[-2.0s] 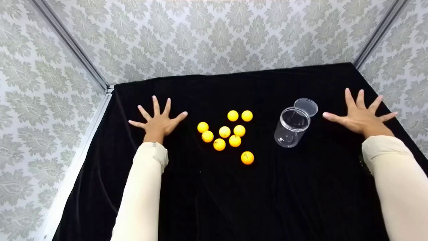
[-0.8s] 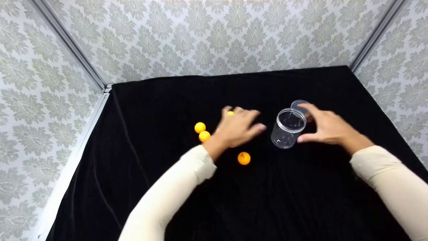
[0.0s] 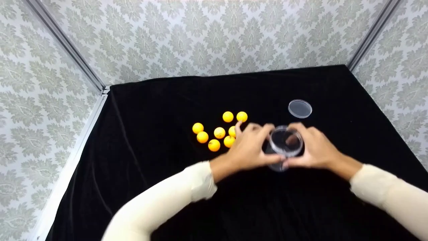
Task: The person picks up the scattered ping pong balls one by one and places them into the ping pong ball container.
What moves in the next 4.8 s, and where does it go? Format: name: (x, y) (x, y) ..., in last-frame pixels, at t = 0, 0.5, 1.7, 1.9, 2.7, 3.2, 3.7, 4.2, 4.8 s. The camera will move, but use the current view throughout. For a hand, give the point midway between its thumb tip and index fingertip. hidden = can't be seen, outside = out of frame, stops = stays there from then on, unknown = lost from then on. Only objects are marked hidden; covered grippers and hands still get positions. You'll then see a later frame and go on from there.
clear plastic jar: (284, 147) (281, 166) stops
orange ping pong ball: (198, 129) (198, 129) (198, 129) (198, 129) (198, 128) (197, 127) (197, 120) (218, 124) (268, 149)
left hand: (275, 142) (272, 164) (209, 124) (199, 120) (197, 126) (195, 126) (196, 120) (217, 124) (265, 149)
right hand: (282, 146) (280, 167) stops

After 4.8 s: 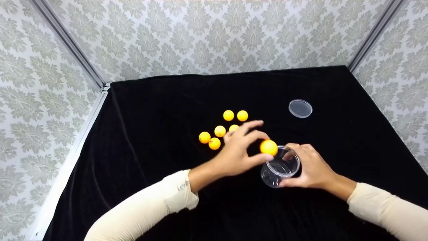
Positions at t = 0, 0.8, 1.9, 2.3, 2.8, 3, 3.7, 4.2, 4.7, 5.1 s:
orange ping pong ball: (269, 148) (282, 157) (282, 177) stops
orange ping pong ball: (205, 137) (205, 137) (205, 137) (205, 137) (205, 137) (205, 137) (205, 137) (205, 137) (204, 137) (206, 129)
left hand: (266, 147) (280, 156) (276, 154) (256, 144) (220, 129) (207, 125) (194, 127) (202, 134) (201, 136) (204, 129)

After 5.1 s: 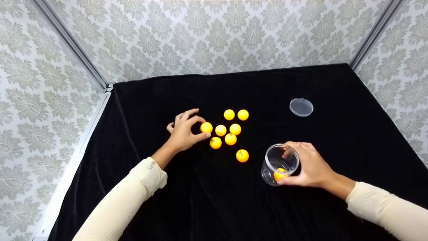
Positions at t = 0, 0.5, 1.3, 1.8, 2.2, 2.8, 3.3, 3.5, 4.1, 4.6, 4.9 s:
orange ping pong ball: (206, 128) (227, 126) (267, 144) (284, 151) (271, 164) stops
left hand: (205, 128) (225, 127) (265, 145) (282, 152) (284, 151) (281, 150) (267, 144) (255, 140) (224, 131) (211, 137) (212, 140)

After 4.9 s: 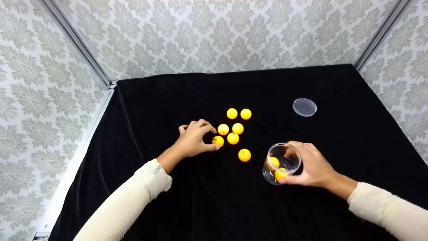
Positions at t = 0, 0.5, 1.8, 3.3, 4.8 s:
orange ping pong ball: (218, 141) (218, 141) (216, 137) (259, 139) (279, 153)
left hand: (214, 139) (215, 141) (214, 136) (254, 139) (276, 153)

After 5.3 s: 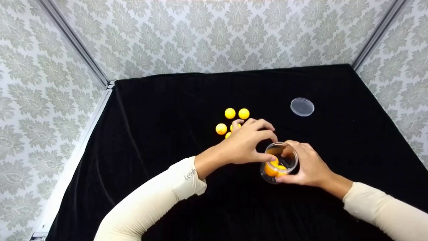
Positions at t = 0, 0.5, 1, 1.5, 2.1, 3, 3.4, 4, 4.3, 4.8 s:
darker orange ping pong ball: (242, 155) (242, 155) (242, 155) (242, 155) (242, 155) (242, 155) (242, 154) (242, 153) (246, 148) (254, 142)
left hand: (271, 149) (259, 135) (248, 135) (243, 142) (243, 147) (242, 153) (241, 154) (241, 153) (244, 148) (252, 141)

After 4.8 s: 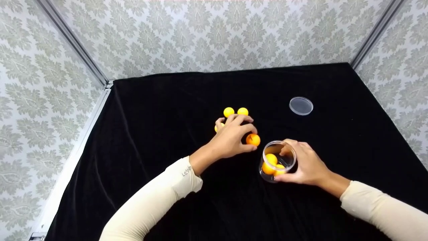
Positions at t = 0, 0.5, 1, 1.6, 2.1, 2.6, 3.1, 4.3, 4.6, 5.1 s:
darker orange ping pong ball: (253, 141) (264, 133) (276, 143) (282, 149) (282, 150) (283, 151) (281, 159) stops
left hand: (251, 140) (263, 133) (275, 143) (281, 149) (282, 150) (282, 150) (279, 148) (233, 119) (222, 116) (216, 117)

